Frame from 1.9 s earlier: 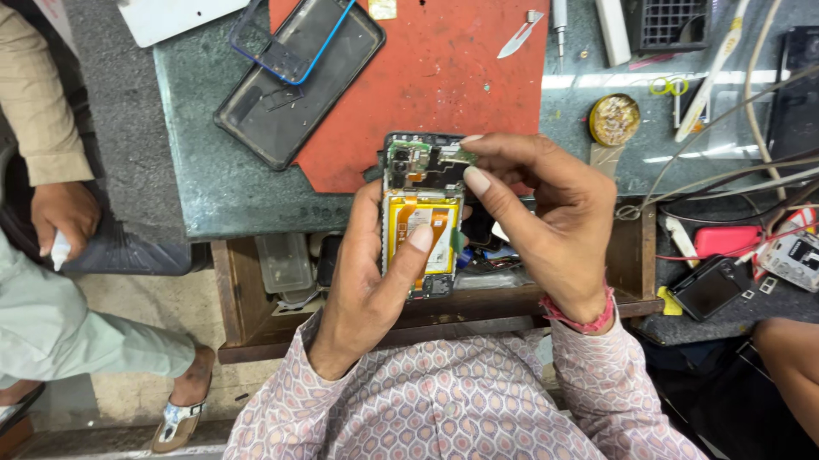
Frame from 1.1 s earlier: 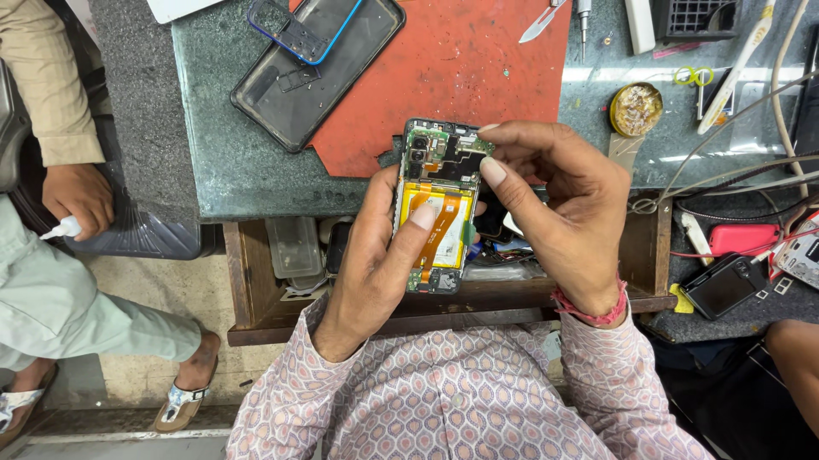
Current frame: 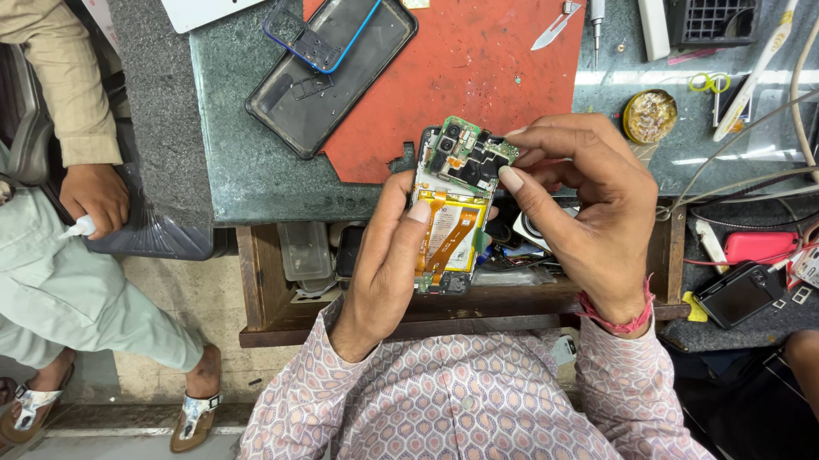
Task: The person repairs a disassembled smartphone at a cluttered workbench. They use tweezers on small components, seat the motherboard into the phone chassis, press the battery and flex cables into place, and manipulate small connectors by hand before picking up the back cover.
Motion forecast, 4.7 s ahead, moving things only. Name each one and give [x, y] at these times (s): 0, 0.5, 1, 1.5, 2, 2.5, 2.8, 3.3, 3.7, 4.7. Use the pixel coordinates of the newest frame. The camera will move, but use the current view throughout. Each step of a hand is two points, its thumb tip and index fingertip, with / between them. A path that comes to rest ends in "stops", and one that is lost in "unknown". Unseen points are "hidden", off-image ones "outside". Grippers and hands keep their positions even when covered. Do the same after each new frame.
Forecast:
opened smartphone with yellow-edged battery: [450, 215] [457, 217] stops
green and black phone motherboard: [471, 155] [470, 163] [477, 167] [478, 171] stops
left hand: [418, 205]/[445, 182] [444, 226]/[449, 183] [434, 227]/[448, 178] [437, 225]/[450, 181] [428, 194]/[457, 195] [432, 198]/[457, 198] [429, 196]/[453, 193] [429, 196]/[453, 193] [454, 209]/[459, 190] [471, 229]/[459, 186]
right hand: [509, 174]/[516, 140] [512, 175]/[517, 142] [521, 176]/[524, 146] [519, 178]/[521, 142] [520, 183]/[516, 142] [510, 178]/[506, 155] [505, 179]/[502, 151] [501, 191]/[501, 153] [502, 190]/[502, 155] [482, 206]/[494, 137]

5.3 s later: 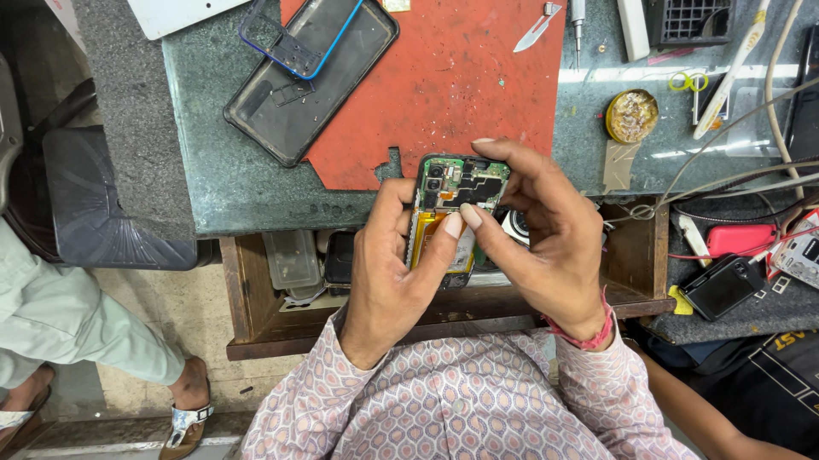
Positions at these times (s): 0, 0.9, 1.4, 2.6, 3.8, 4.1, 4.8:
opened smartphone with yellow-edged battery: [450, 222] [445, 215] [437, 204] [457, 260] [465, 293] stops
green and black phone motherboard: [462, 183] [453, 174] [446, 173] [461, 246] [467, 302] stops
left hand: [454, 222]/[441, 199] [446, 210]/[435, 196] [438, 222]/[418, 194] [474, 266]/[433, 229] [469, 295]/[435, 262] stops
right hand: [468, 214]/[486, 145] [486, 204]/[507, 136] [474, 205]/[494, 142] [497, 268]/[523, 212] [498, 282]/[528, 260] [493, 287]/[528, 266] [499, 281]/[527, 259]

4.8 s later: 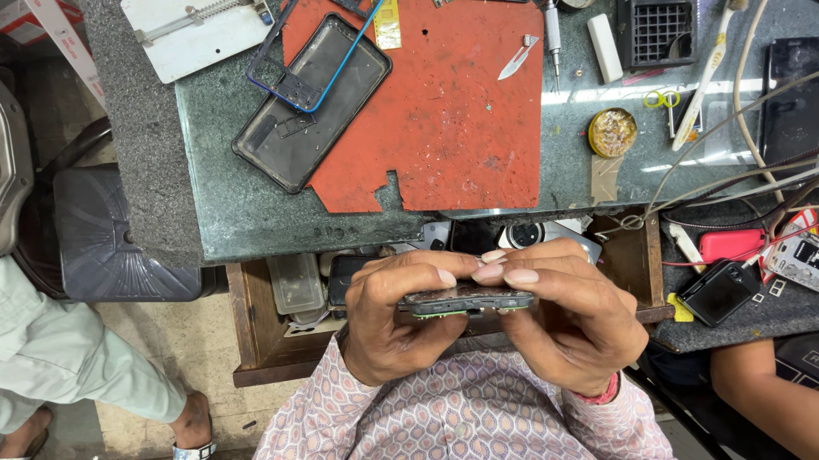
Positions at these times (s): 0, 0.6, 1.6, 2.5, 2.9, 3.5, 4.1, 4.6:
opened smartphone with yellow-edged battery: [466, 303] [449, 238] [458, 244] [497, 279] [503, 289] [499, 290] [501, 299] [484, 273]
green and black phone motherboard: [468, 310] [453, 206] [466, 227] [504, 289] [510, 304] [504, 301] [508, 310] [489, 276]
left hand: [472, 307]/[439, 273] [451, 244]/[442, 212] [462, 257]/[443, 217] [488, 290]/[473, 249] [496, 297]/[480, 257] [486, 303]/[475, 260] [494, 306]/[481, 269] [476, 284]/[462, 252]
right hand: [498, 291]/[521, 266] [487, 234]/[501, 176] [488, 250]/[510, 190] [513, 266]/[545, 231] [528, 275]/[558, 244] [517, 282]/[548, 242] [516, 293]/[554, 253] [501, 287]/[542, 237]

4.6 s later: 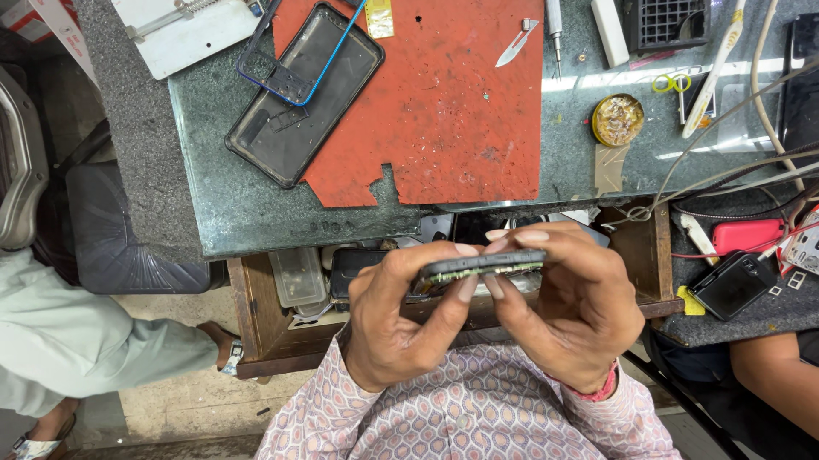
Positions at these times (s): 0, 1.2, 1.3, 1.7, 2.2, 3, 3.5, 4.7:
opened smartphone with yellow-edged battery: [476, 270] [444, 236] [445, 238] [460, 242] [457, 237] [457, 232] [456, 233] [466, 233]
green and black phone motherboard: [481, 272] [437, 191] [438, 194] [454, 199] [451, 193] [452, 190] [452, 190] [460, 190]
left hand: [468, 280]/[453, 248] [441, 226]/[433, 197] [443, 226]/[434, 200] [468, 268]/[445, 197] [471, 261]/[422, 162] [463, 264]/[399, 153] [461, 263]/[395, 155] [473, 264]/[400, 152]
right hand: [494, 283]/[535, 232] [493, 252]/[518, 194] [476, 264]/[512, 195] [484, 260]/[528, 191] [471, 271]/[498, 219] [480, 273]/[493, 222] [481, 256]/[488, 210] [496, 277]/[501, 275]

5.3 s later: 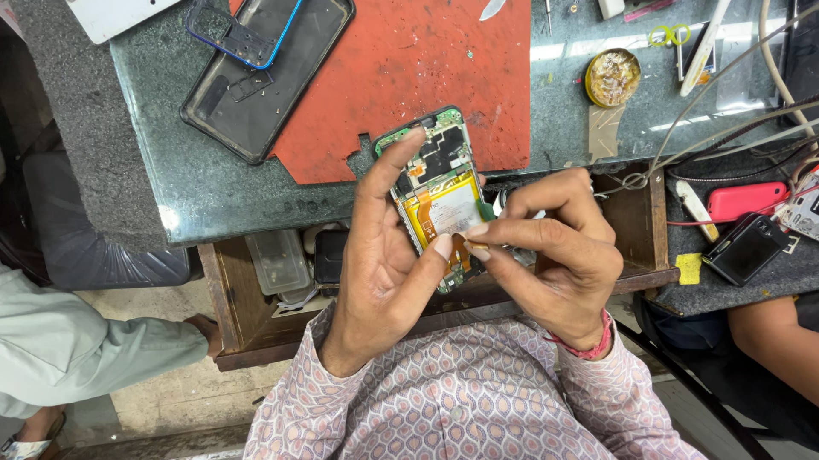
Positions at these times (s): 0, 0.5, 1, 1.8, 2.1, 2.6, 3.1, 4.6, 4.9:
opened smartphone with yellow-edged battery: [439, 201] [402, 94] [410, 164] [429, 121] [409, 135] stops
green and black phone motherboard: [424, 151] [354, 55] [359, 171] hidden hidden hidden hidden hidden hidden
left hand: [444, 241]/[407, 143] [424, 144]/[332, 51] [409, 249]/[409, 206] [505, 128]/[488, 38] [485, 103]/[482, 88] [480, 114]/[470, 108] [477, 126]/[471, 116] [469, 125]/[462, 120] [469, 121]/[456, 118]
right hand: [481, 250]/[488, 228] [470, 161]/[477, 141] [487, 158]/[488, 135] [500, 94]/[524, 28] [502, 121]/[506, 79] [502, 125]/[497, 121] [499, 124]/[499, 118] [490, 124]/[494, 121] [490, 123]/[494, 120]

